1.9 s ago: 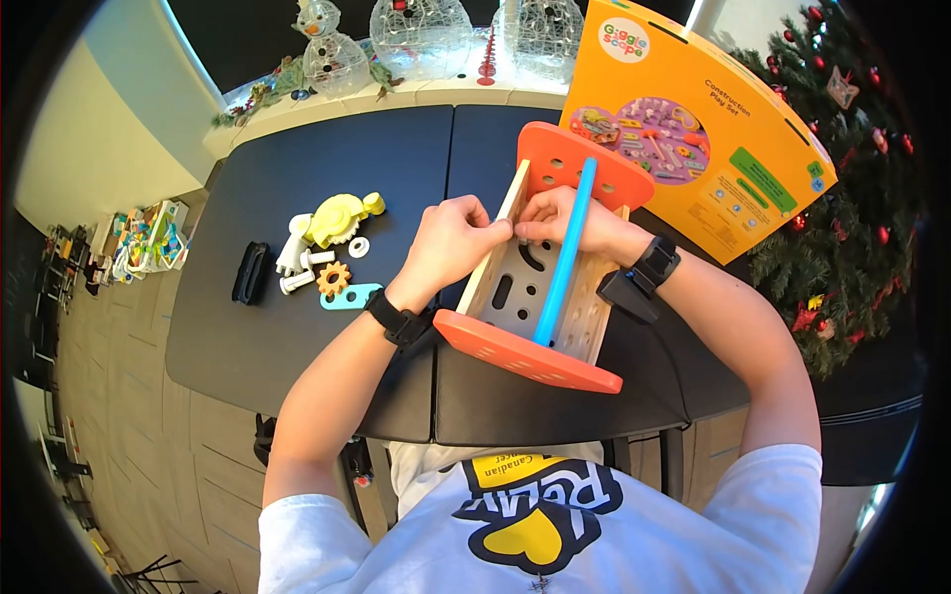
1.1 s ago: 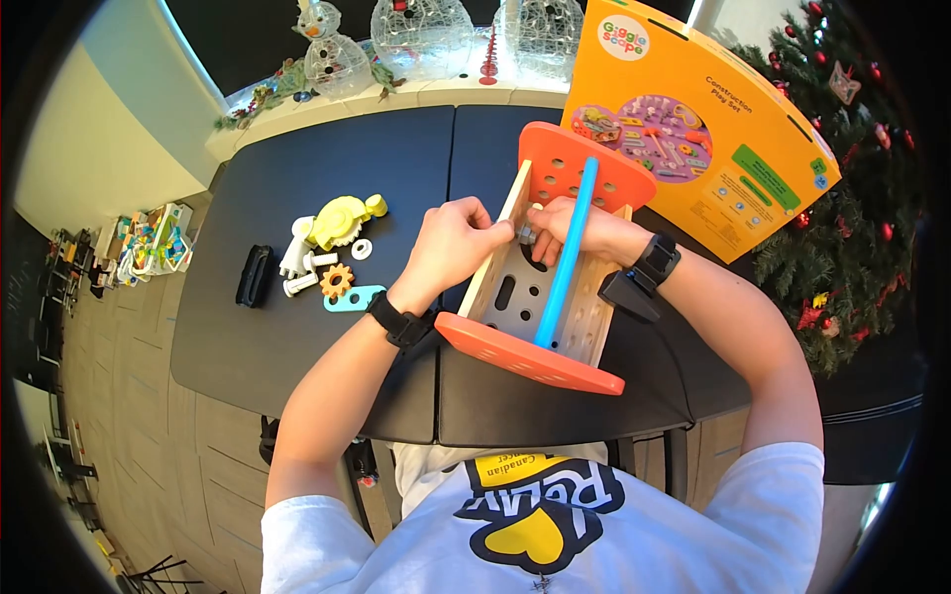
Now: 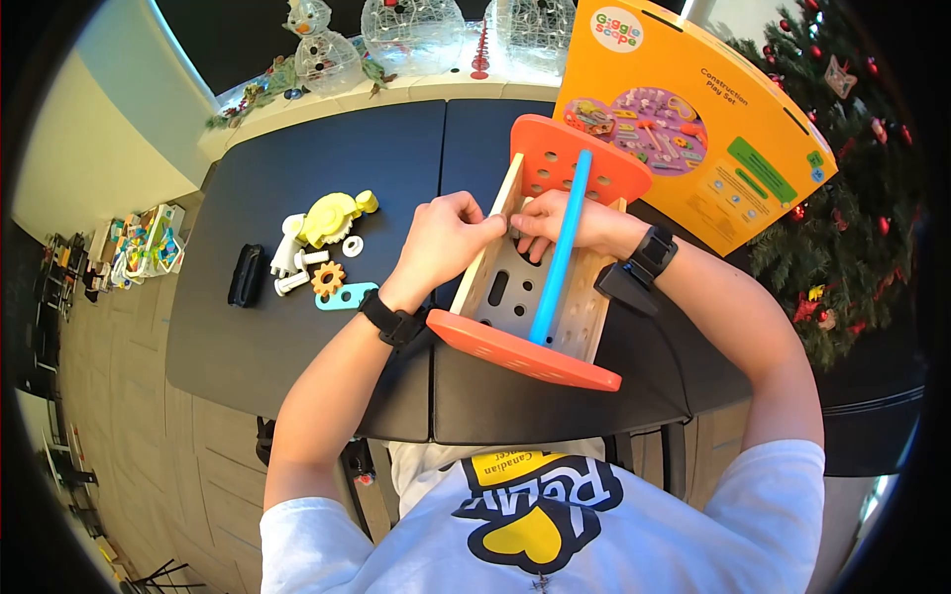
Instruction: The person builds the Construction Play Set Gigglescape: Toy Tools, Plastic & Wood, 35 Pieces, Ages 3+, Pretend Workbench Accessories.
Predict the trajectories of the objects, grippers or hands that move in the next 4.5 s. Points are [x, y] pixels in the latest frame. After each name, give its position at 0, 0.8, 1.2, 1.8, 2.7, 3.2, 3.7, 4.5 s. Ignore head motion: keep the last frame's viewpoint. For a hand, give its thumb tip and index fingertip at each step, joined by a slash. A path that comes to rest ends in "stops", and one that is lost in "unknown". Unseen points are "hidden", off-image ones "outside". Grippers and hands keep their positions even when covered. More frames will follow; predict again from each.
wooden toy toolbox with orange ends: [538, 263] [535, 263] [536, 262] [536, 264] [537, 264] [537, 264] [535, 261] [517, 245]
gray toy nut: [516, 230] [518, 227] [517, 229] [517, 231] [510, 227] [511, 226] [509, 227] [502, 214]
left hand: [498, 222]/[474, 232] [499, 220]/[472, 234] [498, 221]/[472, 234] [500, 221]/[473, 233] [500, 221]/[472, 234] [499, 221]/[473, 234] [499, 221]/[471, 234] [418, 301]/[412, 234]
right hand: [511, 220]/[519, 236] [511, 200]/[518, 230] [510, 208]/[519, 239] [510, 214]/[522, 240] [509, 226]/[518, 239] [508, 231]/[517, 237] [520, 233]/[532, 233] [640, 188]/[630, 156]

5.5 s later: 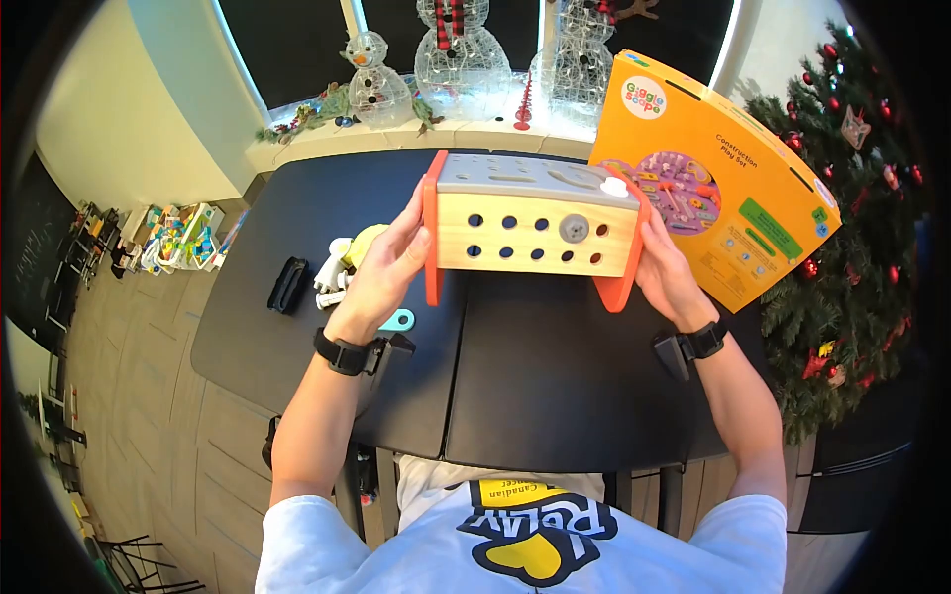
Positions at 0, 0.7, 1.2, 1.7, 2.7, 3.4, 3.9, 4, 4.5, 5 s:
wooden toy toolbox with orange ends: [532, 226] [541, 256] stops
gray toy bolt: [574, 229] [575, 298] stops
white toy bolt: [330, 298] [330, 298] [337, 296] [333, 300] [319, 305] [338, 301] [399, 349] [419, 346] [502, 319] [508, 316]
orange toy gear: [366, 299] [366, 299] [366, 299] [366, 299] hidden [354, 309] [396, 343] [419, 353] [499, 330] [508, 322]
left hand: [430, 230]/[429, 185] [432, 303]/[435, 249] [333, 301]/[331, 283] [324, 313]/[324, 301] [311, 312]/[305, 292] [340, 312]/[330, 286] [403, 363]/[395, 327] [420, 368]/[413, 341] [492, 342]/[489, 319] [509, 338]/[522, 261]
right hand: [648, 217]/[625, 190] [639, 295]/[648, 240] [634, 324]/[631, 240] [635, 314]/[632, 250] [358, 319]/[368, 297] [358, 318]/[347, 279] [416, 361]/[392, 327] [435, 370]/[424, 333] [504, 349]/[511, 327] [519, 335]/[523, 313]

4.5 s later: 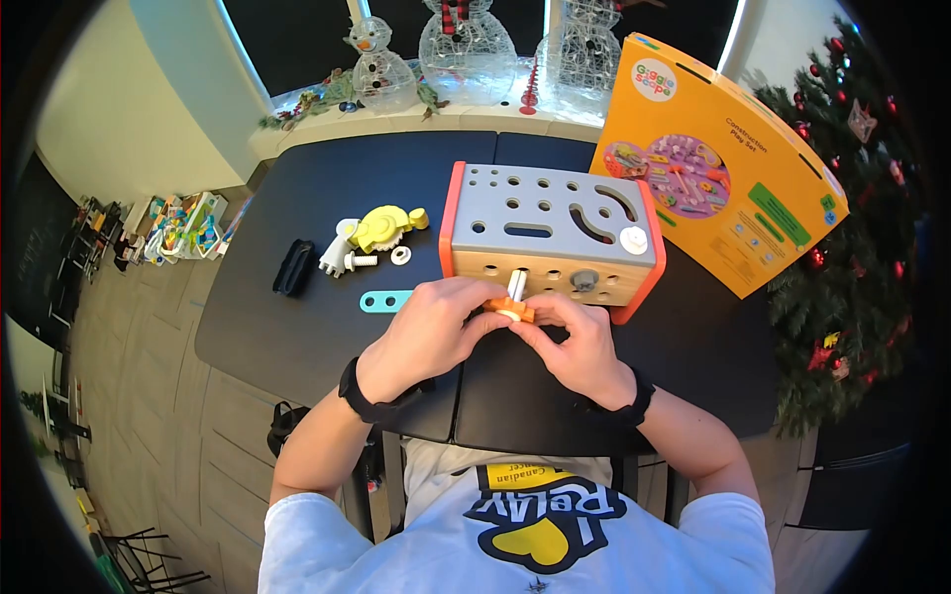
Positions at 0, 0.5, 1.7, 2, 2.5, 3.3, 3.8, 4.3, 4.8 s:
orange toy gear: [511, 309] [523, 300] [546, 278] [537, 275] [523, 284] stops
yellow toy circular saw: [380, 229] [380, 229] [380, 229] [380, 229] [380, 228] [382, 165] [434, 151] [458, 168] [492, 180]
left hand: [504, 321]/[501, 298] [522, 316]/[536, 237] [528, 295]/[559, 227] [525, 301]/[554, 238] [354, 208]/[351, 188] [343, 184]/[340, 151] [465, 167]/[448, 111] [469, 185]/[462, 133] [438, 206]/[429, 168]
right hand: [516, 329]/[524, 306] [531, 314]/[536, 292] [546, 293]/[548, 273] [550, 302]/[560, 287] [606, 267]/[616, 209] [607, 276]/[604, 210] [603, 278]/[603, 211] [602, 276]/[602, 209] [623, 275]/[615, 213]

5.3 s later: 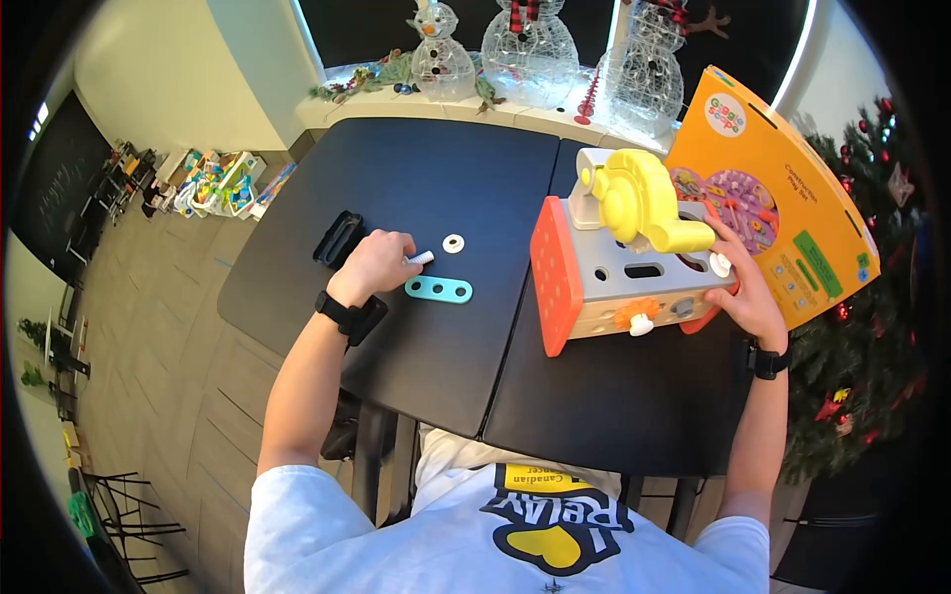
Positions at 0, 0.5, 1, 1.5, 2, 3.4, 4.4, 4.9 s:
wooden toy toolbox with orange ends: [627, 275] [623, 271] [635, 269] [641, 270] [636, 257] [628, 269] stops
gray toy bolt: [682, 307] [679, 309] [684, 308] [689, 308] [683, 227] [660, 222] [653, 220] [654, 218]
white toy bolt: [640, 324] [632, 326] [642, 326] [646, 322] [634, 209] [609, 205] stops
orange toy gear: [636, 313] [630, 315] [640, 313] [642, 309] [630, 219] [608, 215] stops
yellow toy circular saw: [636, 198] [638, 196] [634, 198] [607, 181] [564, 124] [555, 159] stops
white toy bolt: [419, 258] [504, 237] [544, 234] hidden hidden [545, 264] stops
white round toy nut: [453, 244] [453, 244] [453, 244] [453, 244] hidden [469, 219] [577, 370] [577, 370]
left hand: [417, 266]/[406, 255] [505, 251]/[498, 229] [542, 254]/[535, 227] [550, 343]/[573, 220] [538, 245]/[527, 189] [473, 227]/[477, 212] [534, 253]/[534, 236] [495, 268]/[494, 255]
right hand: [702, 300]/[700, 239] [703, 297]/[701, 240] [700, 291]/[718, 225] [693, 325]/[696, 305] [712, 304]/[716, 252] [637, 312]/[638, 275] [543, 308]/[543, 289] [620, 331]/[618, 321]

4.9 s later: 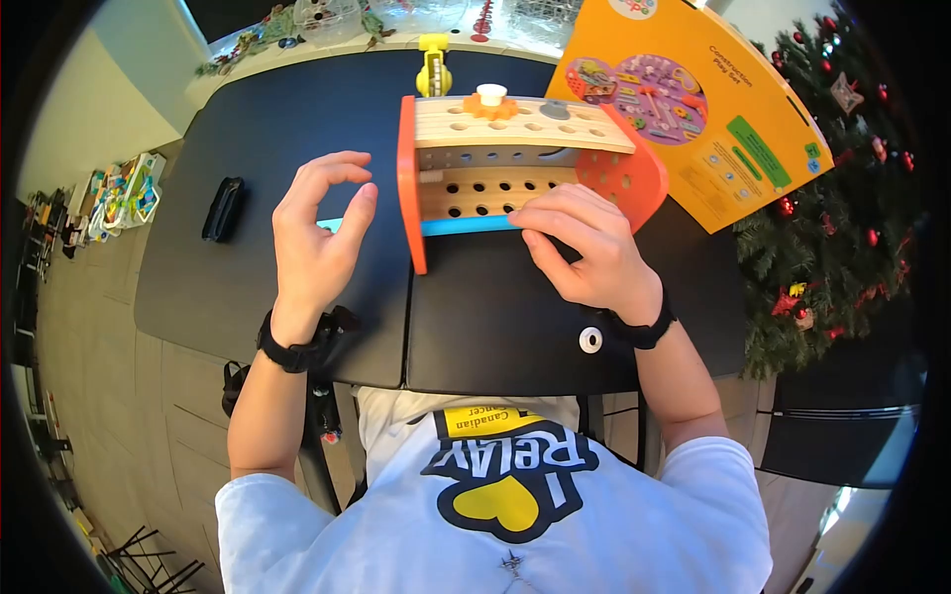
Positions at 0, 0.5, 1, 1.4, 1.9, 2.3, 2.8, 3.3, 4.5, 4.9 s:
white round toy nut: [590, 340] [593, 340] [508, 217] [453, 187] [443, 175] stops
left hand: [366, 192]/[363, 177] [363, 183]/[361, 175] [380, 167]/[386, 170] [394, 172]/[399, 171] [395, 172]/[398, 169] [399, 172]/[398, 172] [401, 152]/[401, 175] [397, 142]/[403, 171] [397, 151]/[401, 178] [397, 151]/[401, 177]
right hand: [530, 236]/[523, 224] [600, 349]/[595, 333] [513, 225]/[508, 210] [456, 191]/[458, 181] [454, 177]/[443, 163] [450, 170]/[441, 163] [453, 178]/[443, 162] [453, 175]/[444, 163] stops

